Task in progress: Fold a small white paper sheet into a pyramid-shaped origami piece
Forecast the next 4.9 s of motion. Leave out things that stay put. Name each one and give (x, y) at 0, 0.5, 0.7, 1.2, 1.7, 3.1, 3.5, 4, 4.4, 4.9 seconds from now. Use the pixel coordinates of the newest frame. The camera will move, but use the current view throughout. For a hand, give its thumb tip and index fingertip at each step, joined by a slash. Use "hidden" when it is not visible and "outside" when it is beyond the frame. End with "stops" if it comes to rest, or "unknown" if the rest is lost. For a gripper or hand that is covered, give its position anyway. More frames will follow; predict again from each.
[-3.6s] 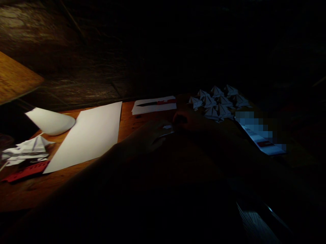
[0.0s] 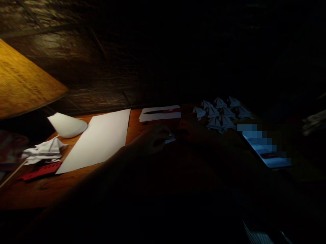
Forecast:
small folded white paper: (170, 138) (171, 138) (171, 138) (171, 138) (171, 137) (170, 130) (169, 125) (169, 121) (167, 118) (163, 132)
left hand: (164, 144)/(172, 139) (163, 144)/(170, 135) (164, 144)/(170, 137) (164, 144)/(168, 142) (162, 145)/(163, 146) (165, 133)/(165, 127) (163, 129)/(162, 123) (160, 126)/(161, 119) (157, 122)/(156, 127) (161, 126)/(160, 127)
right hand: (177, 137)/(172, 133) (177, 137)/(170, 133) (177, 137)/(171, 134) (177, 138)/(172, 133) (176, 136)/(171, 132) (176, 133)/(174, 132) (177, 129)/(175, 129) (180, 125)/(175, 122) (178, 123)/(174, 122) (174, 129)/(171, 128)

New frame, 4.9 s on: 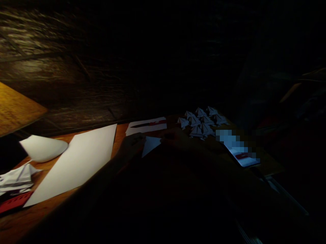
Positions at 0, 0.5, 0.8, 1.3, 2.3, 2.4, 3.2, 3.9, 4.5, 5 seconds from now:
left hand: (147, 140)/(147, 140) (147, 140)/(149, 138) (152, 146)/(150, 146) (153, 143)/(151, 146) (154, 145)/(152, 144) (154, 143)/(152, 144) (149, 136)/(149, 130) (149, 143)/(142, 148) (156, 144)/(153, 144) (155, 143)/(153, 145)
right hand: (161, 140)/(158, 140) (160, 137)/(162, 141) (159, 139)/(160, 143) (160, 141)/(161, 143) (161, 142)/(162, 143) (162, 143)/(163, 144) (163, 142)/(162, 142) (157, 139)/(164, 143) (160, 141)/(158, 141) (160, 142)/(160, 143)

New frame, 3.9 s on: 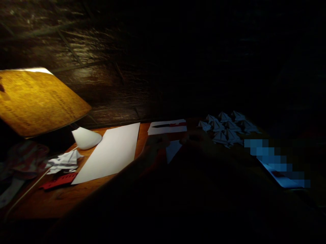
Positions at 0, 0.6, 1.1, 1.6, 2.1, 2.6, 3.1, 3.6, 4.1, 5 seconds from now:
small folded white paper: (173, 148) (173, 148) (171, 141) (171, 147) (172, 141) (173, 144) (173, 145) (176, 141) (176, 143) (171, 143)
left hand: (171, 143)/(164, 147) (177, 145)/(173, 144) (175, 144)/(173, 146) (173, 148)/(168, 150) (175, 143)/(172, 144) (176, 146)/(173, 144) (172, 139)/(172, 133) (168, 135)/(168, 130) (173, 141)/(168, 145) (174, 144)/(166, 142)
right hand: (179, 140)/(186, 145) (181, 142)/(179, 142) (181, 143)/(181, 144) (178, 145)/(180, 147) (180, 140)/(181, 141) (178, 141)/(175, 132) (177, 143)/(174, 134) (179, 138)/(181, 137) (182, 136)/(185, 140) (181, 138)/(184, 137)

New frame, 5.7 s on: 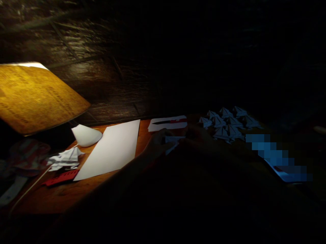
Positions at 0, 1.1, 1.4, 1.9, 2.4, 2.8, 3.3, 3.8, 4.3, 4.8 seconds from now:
small folded white paper: (173, 143) (172, 142) (171, 148) (176, 143) (176, 136) (177, 142) (173, 143) (174, 143) (177, 146) (179, 141)
left hand: (177, 144)/(172, 138) (173, 138)/(172, 135) (175, 142)/(176, 140) (174, 143)/(177, 139) (175, 142)/(170, 134) (175, 142)/(172, 136) (174, 143)/(169, 143) (174, 141)/(172, 134) (175, 149)/(180, 148) (176, 147)/(174, 134)
right hand: (181, 140)/(184, 137) (183, 136)/(183, 133) (181, 140)/(179, 140) (183, 133)/(184, 137) (179, 144)/(179, 141) (179, 143)/(180, 140) (179, 142)/(182, 137) (184, 139)/(186, 139) (188, 142)/(188, 141) (188, 141)/(186, 136)

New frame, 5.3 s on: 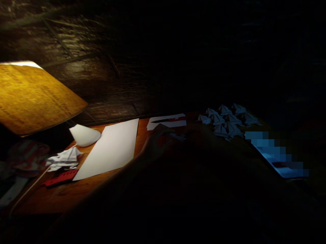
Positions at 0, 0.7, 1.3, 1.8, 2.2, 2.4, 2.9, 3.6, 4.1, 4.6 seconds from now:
small folded white paper: (177, 137) (174, 132) (168, 136) (175, 137) (176, 138) (178, 136) (178, 138) (178, 141) (182, 147) (182, 148)
left hand: (173, 140)/(173, 131) (174, 137)/(167, 130) (175, 141)/(172, 132) (173, 136)/(172, 132) (174, 138)/(172, 136) (175, 137)/(169, 140) (175, 139)/(169, 141) (171, 141)/(170, 132) (188, 167)/(188, 141) (188, 167)/(187, 142)
right hand: (183, 139)/(182, 139) (185, 138)/(176, 131) (179, 142)/(175, 133) (181, 141)/(179, 137) (182, 140)/(178, 134) (184, 137)/(179, 132) (184, 136)/(182, 130) (185, 139)/(185, 137) stops

